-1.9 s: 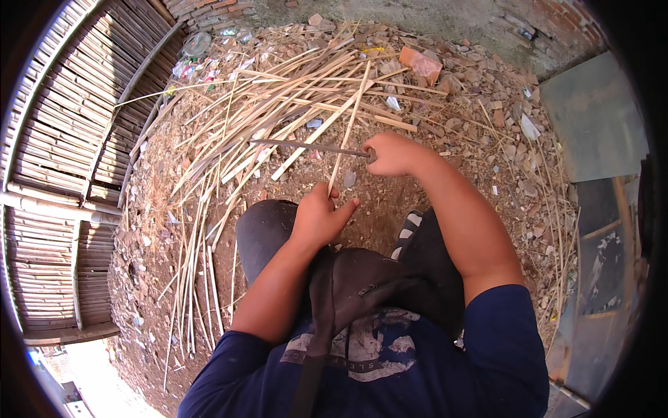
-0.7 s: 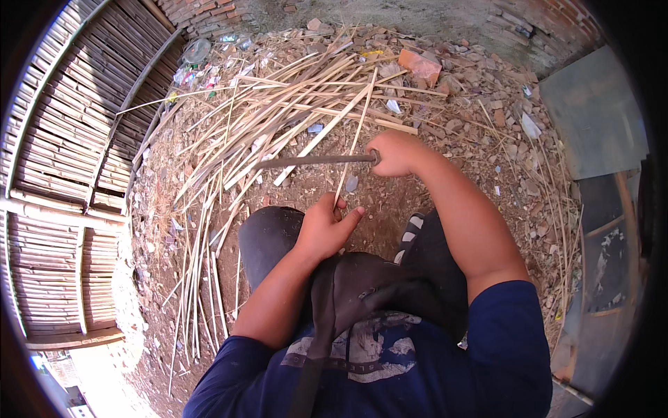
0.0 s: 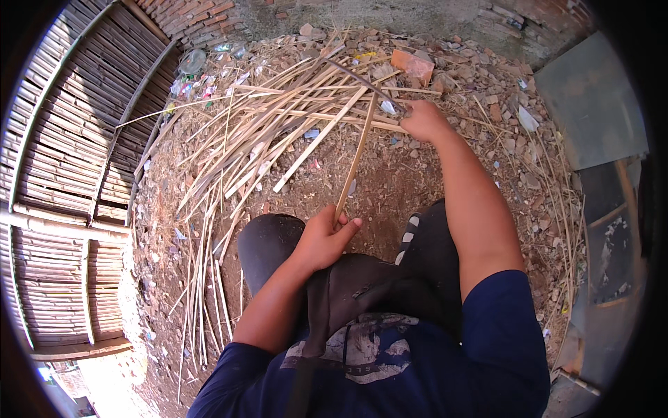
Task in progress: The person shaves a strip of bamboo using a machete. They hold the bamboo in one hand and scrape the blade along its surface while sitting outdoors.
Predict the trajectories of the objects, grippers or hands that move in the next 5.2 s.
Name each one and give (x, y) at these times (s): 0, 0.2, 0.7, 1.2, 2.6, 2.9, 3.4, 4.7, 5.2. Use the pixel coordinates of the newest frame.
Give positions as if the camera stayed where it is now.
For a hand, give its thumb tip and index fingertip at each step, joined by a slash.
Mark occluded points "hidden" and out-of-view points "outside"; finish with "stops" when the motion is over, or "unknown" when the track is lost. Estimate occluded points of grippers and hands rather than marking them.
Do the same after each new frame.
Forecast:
machete: (371, 86) (435, 65) (472, 59) (495, 63) hidden hidden hidden (304, 66) (351, 51)
thin bamboo strip: (350, 178) (339, 178) (298, 77) hidden hidden hidden hidden hidden hidden
thin bamboo strip: hidden hidden hidden hidden (246, 310) (246, 310) (247, 307) (210, 224) (248, 160)
wide pale bamboo slat: (318, 140) (318, 140) (318, 140) (318, 140) (318, 140) (280, 140) (265, 141) hidden hidden
left hand: (358, 220)/(343, 226) (328, 201)/(339, 216) (282, 109)/(285, 110) (257, 153)/(246, 145) (269, 298)/(253, 299) (265, 306)/(250, 306) (260, 304)/(242, 309) (214, 254)/(214, 254) (251, 197)/(254, 204)
right hand: (405, 123)/(406, 114) (423, 99)/(429, 102) (444, 84)/(448, 90) (467, 84)/(470, 91) (338, 178)/(344, 172) (351, 129)/(359, 124) (306, 129)/(309, 123) (361, 94)/(366, 90) (371, 132)/(372, 118)

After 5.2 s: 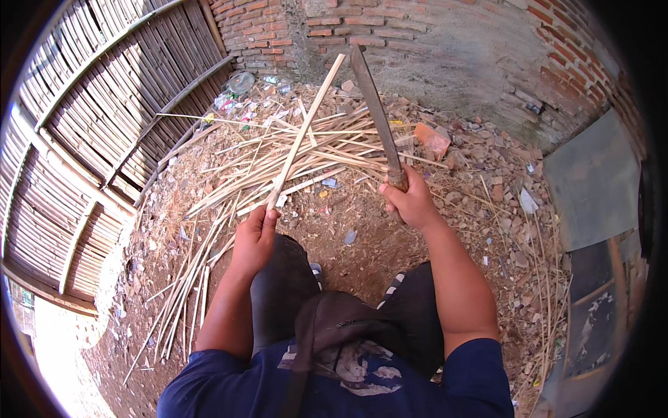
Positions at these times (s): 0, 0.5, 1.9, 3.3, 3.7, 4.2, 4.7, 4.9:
machete: (380, 120) (407, 130) (315, 204) (296, 232) (306, 212) (304, 220) (302, 227) (325, 209)
thin bamboo strip: (280, 183) (349, 212) (301, 240) (291, 242) (290, 234) (290, 236) (291, 234) (297, 231)
left hand: (274, 212)/(273, 219) (335, 237)/(326, 244) (279, 280)/(269, 288) (284, 287)/(266, 289) stops
right hand: (380, 187)/(384, 177) (390, 185)/(389, 174) (357, 234)/(359, 226) (347, 237)/(343, 228) (359, 231)/(355, 223) (357, 231)/(352, 224) (358, 235)/(351, 225) (378, 223)/(374, 217)

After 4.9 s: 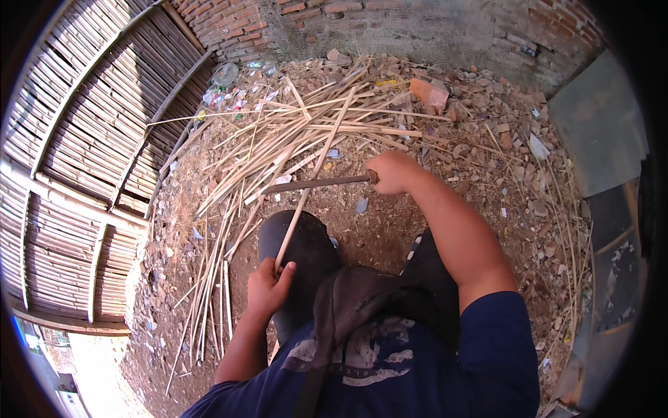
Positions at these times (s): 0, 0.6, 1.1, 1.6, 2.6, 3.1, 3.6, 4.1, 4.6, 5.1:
machete: (324, 182) (310, 189) (307, 198) (328, 155) (325, 166) (314, 195) (317, 204) (311, 207) (320, 190) (321, 199)
thin bamboo strip: (299, 210) (295, 211) (295, 214) (297, 209) (301, 217) (301, 217) (303, 224) (299, 217) stops
left hand: (295, 267)/(278, 275) (294, 268)/(274, 277) (295, 272)/(275, 278) (291, 270)/(276, 276) (287, 269)/(273, 273) (291, 267)/(275, 275) (285, 266)/(274, 274) (279, 266)/(271, 273) stops
right hand: (380, 187)/(376, 181) (367, 192)/(362, 186) (365, 198)/(360, 192) (379, 177)/(376, 167) (381, 182)/(380, 172) (371, 199)/(369, 192) (374, 202)/(368, 197) (369, 203)/(362, 194) (373, 197)/(370, 179) (374, 200)/(373, 185)

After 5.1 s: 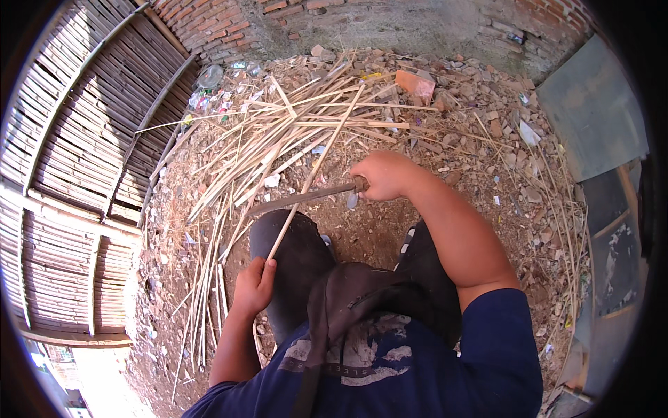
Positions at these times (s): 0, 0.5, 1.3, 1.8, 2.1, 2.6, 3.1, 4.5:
machete: (313, 194) (313, 183) (309, 206) (310, 202) (317, 165) (293, 205) (297, 209) (304, 195)
thin bamboo strip: (293, 210) (297, 215) (294, 221) (297, 225) (293, 211) (297, 204) (301, 203) (305, 208)
left hand: (272, 261)/(265, 275) (277, 262)/(268, 275) (273, 261)/(266, 273) (273, 264)/(265, 275) (271, 262)/(266, 272) (278, 262)/(277, 268) (285, 253)/(283, 262) (289, 252)/(288, 262)
right hand: (367, 194)/(366, 179) (367, 196)/(367, 187) (367, 195)/(364, 189) (364, 196)/(357, 188) (371, 182)/(368, 174) (352, 194)/(347, 188) (355, 195)/(352, 186) (364, 200)/(357, 186)

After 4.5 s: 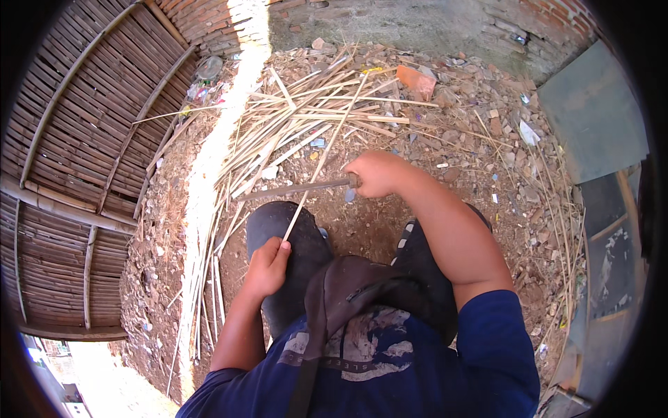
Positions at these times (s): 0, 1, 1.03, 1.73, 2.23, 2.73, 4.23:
machete: (303, 187) (311, 185) (316, 163) (305, 189) (310, 192) (313, 185) (315, 132)
thin bamboo strip: (303, 201) (302, 200) (302, 201) (306, 203) (307, 206) (301, 201) (323, 210)
left hand: (286, 244)/(285, 255) (302, 251)/(285, 257) stops
right hand: (362, 193)/(356, 179) (357, 194)/(355, 172) (359, 191)/(358, 170) (359, 193)/(353, 180) (364, 185)/(363, 175) (367, 182)/(364, 168) (352, 177)/(348, 167)

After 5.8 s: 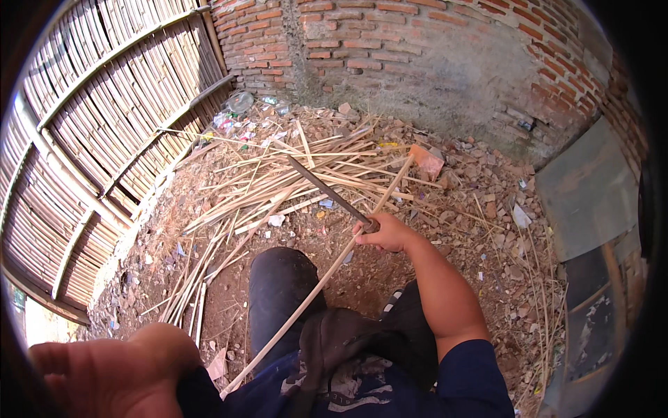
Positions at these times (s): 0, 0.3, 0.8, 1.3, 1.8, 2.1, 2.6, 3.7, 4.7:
machete: (334, 195) (345, 180) (328, 195) (327, 225) (307, 253) (338, 214) (321, 238) (328, 223) (314, 251)
thin bamboo strip: (330, 273) (328, 260) (308, 267) (301, 276) (304, 273) (300, 266) (290, 280) (289, 272) (287, 279)
left hand: outside (298, 314)/(279, 291) (275, 307)/(266, 312) (273, 304)/(265, 312) (269, 302)/(264, 313) (270, 301)/(264, 310) (261, 311)/(255, 319) (260, 307)/(253, 312) (259, 309)/(252, 314)
right hand: (362, 242)/(363, 235) (358, 227)/(362, 220) (363, 229)/(368, 213) (368, 250)/(369, 242) (358, 260)/(358, 250) (369, 246)/(370, 237) (369, 252)/(365, 243) stops

